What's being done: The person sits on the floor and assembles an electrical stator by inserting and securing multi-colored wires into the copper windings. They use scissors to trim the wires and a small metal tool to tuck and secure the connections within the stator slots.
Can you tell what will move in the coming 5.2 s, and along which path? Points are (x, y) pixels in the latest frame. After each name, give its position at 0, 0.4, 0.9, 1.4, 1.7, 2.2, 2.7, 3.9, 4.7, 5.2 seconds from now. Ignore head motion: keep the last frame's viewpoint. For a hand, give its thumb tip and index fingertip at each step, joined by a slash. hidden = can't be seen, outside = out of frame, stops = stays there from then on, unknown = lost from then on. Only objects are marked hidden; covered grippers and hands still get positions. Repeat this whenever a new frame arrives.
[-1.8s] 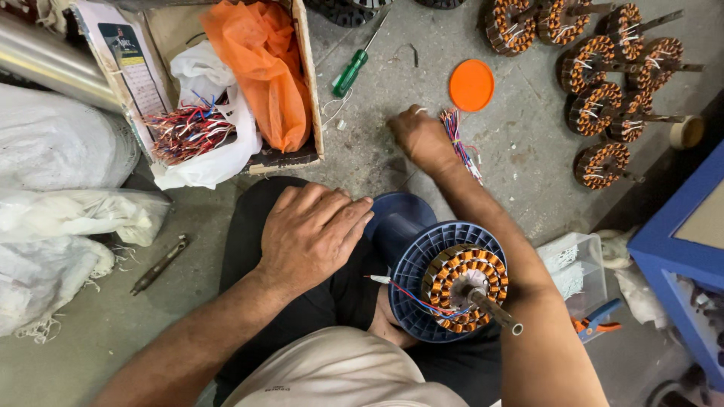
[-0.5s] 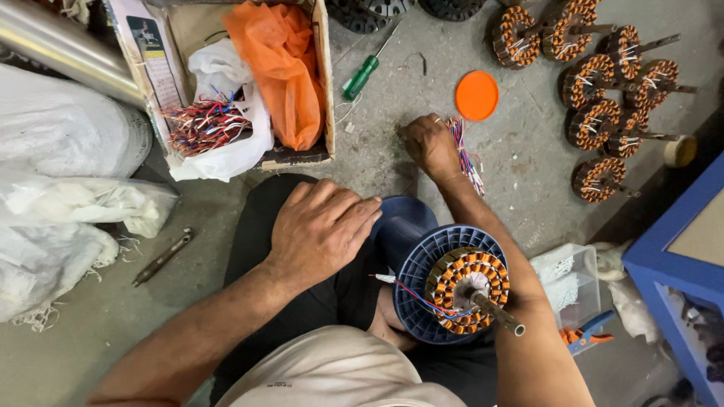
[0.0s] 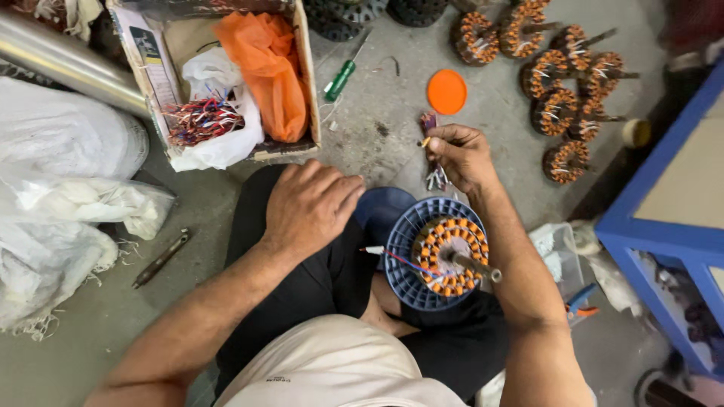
red, blue and white lead wires: (407, 262) (407, 262) (407, 262) (407, 262) (407, 262) (407, 262) (407, 262) (418, 273) (419, 281) (415, 293)
small yellow scrap: (425, 142) (466, 205) hidden hidden hidden hidden hidden hidden hidden hidden
left hand: (362, 192)/(359, 182) (379, 234)/(373, 222) (401, 291)/(407, 265) (241, 251)/(249, 236) outside/(5, 294) outside (243, 260)/(213, 262) (416, 297)/(408, 277) (414, 300)/(409, 291) (398, 317)/(398, 308)
right hand: (432, 143)/(431, 133) (470, 209)/(477, 198) (460, 246)/(464, 252) (281, 297)/(270, 284) (295, 317)/(287, 307) (309, 312)/(302, 303) (351, 310)/(350, 304) (440, 282)/(453, 274) (442, 293)/(458, 276) (434, 298)/(443, 295)

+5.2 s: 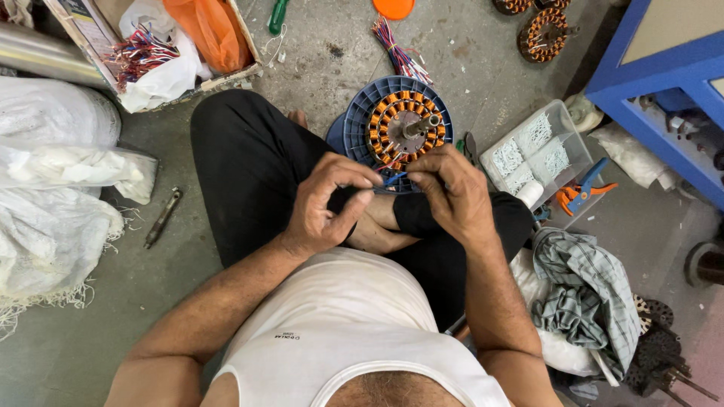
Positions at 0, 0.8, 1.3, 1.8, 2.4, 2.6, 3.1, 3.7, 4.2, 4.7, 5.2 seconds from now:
red, blue and white lead wires: (391, 177) (388, 166) (387, 167) (391, 159) (406, 153) (406, 153) (407, 153) (406, 153) (400, 149) (394, 147) (398, 153)
left hand: (370, 192)/(365, 182) (384, 169)/(381, 161) (387, 167)/(385, 159) (391, 163)/(392, 149) (403, 155)/(404, 144) (404, 153)/(403, 144) (405, 152)/(406, 143) (403, 152)/(405, 142) (404, 149)/(401, 140) (407, 156)/(405, 143) (413, 161)/(409, 149)
right hand: (410, 174)/(416, 167) (402, 171)/(404, 158) (416, 161)/(402, 143) (417, 160)/(408, 144) (418, 159)/(425, 152) (420, 153)/(429, 147) (421, 148)/(429, 142) (421, 143)/(427, 141) (415, 160)/(423, 149) (405, 157)/(410, 148) (418, 143)/(417, 136)

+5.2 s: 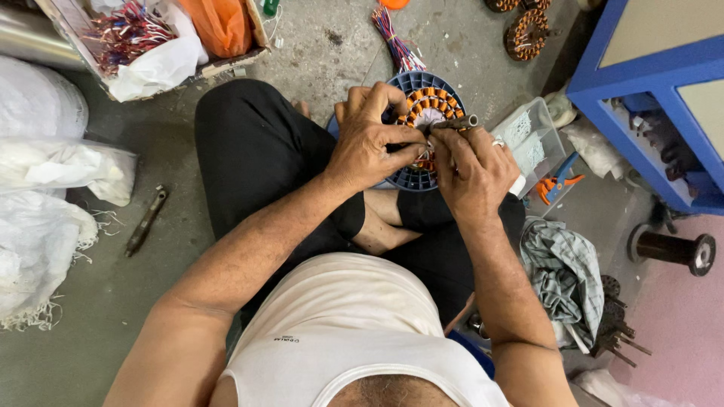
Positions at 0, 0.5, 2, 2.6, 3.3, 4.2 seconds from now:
right hand: (435, 139)/(438, 132) (438, 142)/(445, 135) (432, 155)/(440, 146) (441, 151)/(448, 144) (442, 146)/(449, 140) (443, 142)/(450, 135)

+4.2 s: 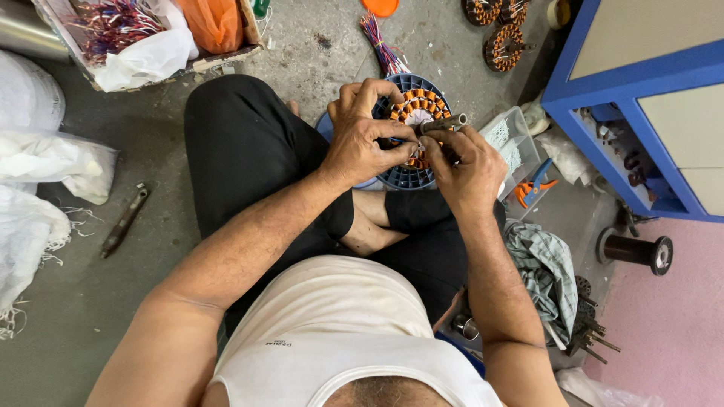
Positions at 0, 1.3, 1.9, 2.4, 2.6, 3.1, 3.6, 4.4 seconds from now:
red, blue and white lead wires: (416, 148) (413, 151) (415, 147) (414, 147) (415, 146) (414, 146) (411, 145) (387, 143)
right hand: (426, 139)/(432, 133) (422, 147)/(428, 141) (422, 139)/(429, 131) (425, 146)/(429, 142) (426, 141)/(429, 137) (423, 137)/(429, 132) (423, 141)/(428, 135) (405, 162)/(413, 145)

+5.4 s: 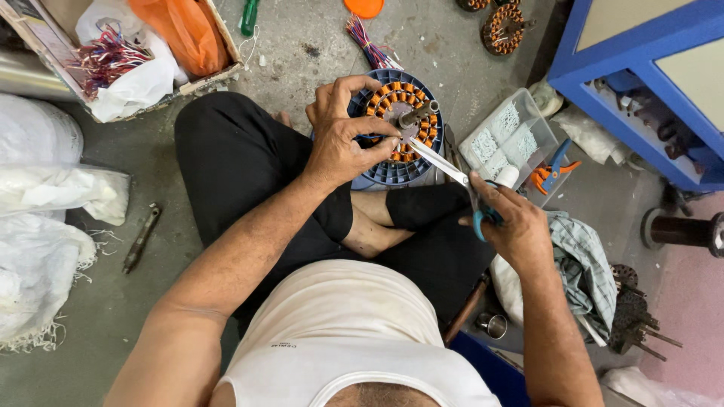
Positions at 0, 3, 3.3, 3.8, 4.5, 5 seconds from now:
red, blue and white lead wires: (385, 139) (371, 173) (371, 173) (371, 173) (386, 169) (394, 167)
teal-handled scissors: (466, 187) (476, 168) (474, 172) hidden hidden hidden
cut-off clear plastic jar of amber pieces: hidden (335, 1) (315, 18) (304, 57) stops
left hand: (395, 148)/(394, 141) outside (345, 52)/(333, 47) (385, 161)/(374, 151) (391, 167)/(388, 153) (391, 168)/(384, 160)
right hand: (466, 223)/(474, 173) (450, 191)/(483, 161) (451, 185)/(481, 154) (433, 168)/(434, 149) (431, 167)/(437, 155) (403, 166)/(407, 166)

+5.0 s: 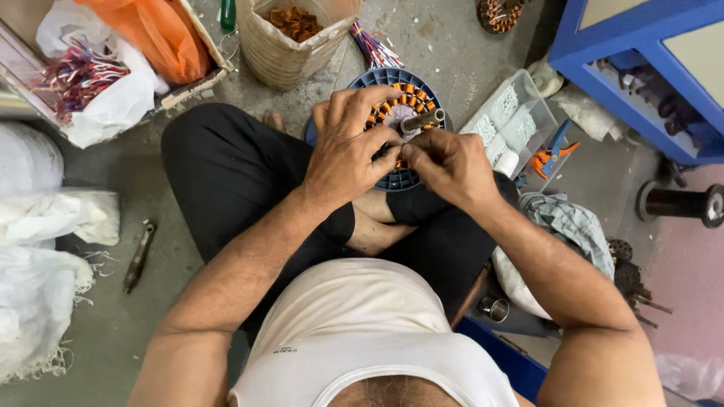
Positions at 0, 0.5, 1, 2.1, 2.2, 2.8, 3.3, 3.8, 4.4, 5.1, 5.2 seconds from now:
red, blue and white lead wires: (398, 151) (402, 149) (405, 150) (406, 150) (406, 151) (404, 151) (395, 153) (385, 159) (387, 170) (376, 159) (377, 157)
left hand: (397, 154)/(390, 146) (400, 151)/(393, 143) (402, 148)/(396, 141) (405, 150)/(400, 141) (405, 150)/(401, 141) (403, 150)/(399, 140) (398, 155)/(391, 142) (382, 177)/(379, 168) (384, 190)/(381, 178) (374, 146)/(372, 137) (375, 143)/(374, 135)
right hand: (408, 151)/(413, 151) (411, 153)/(420, 138) (419, 143)/(418, 151) (417, 155)/(419, 140) (418, 155)/(417, 138) (415, 152)/(422, 138) (430, 140)/(425, 147) (414, 174)/(421, 159) (417, 192)/(404, 172) (411, 161)/(400, 140) (416, 157)/(396, 132)

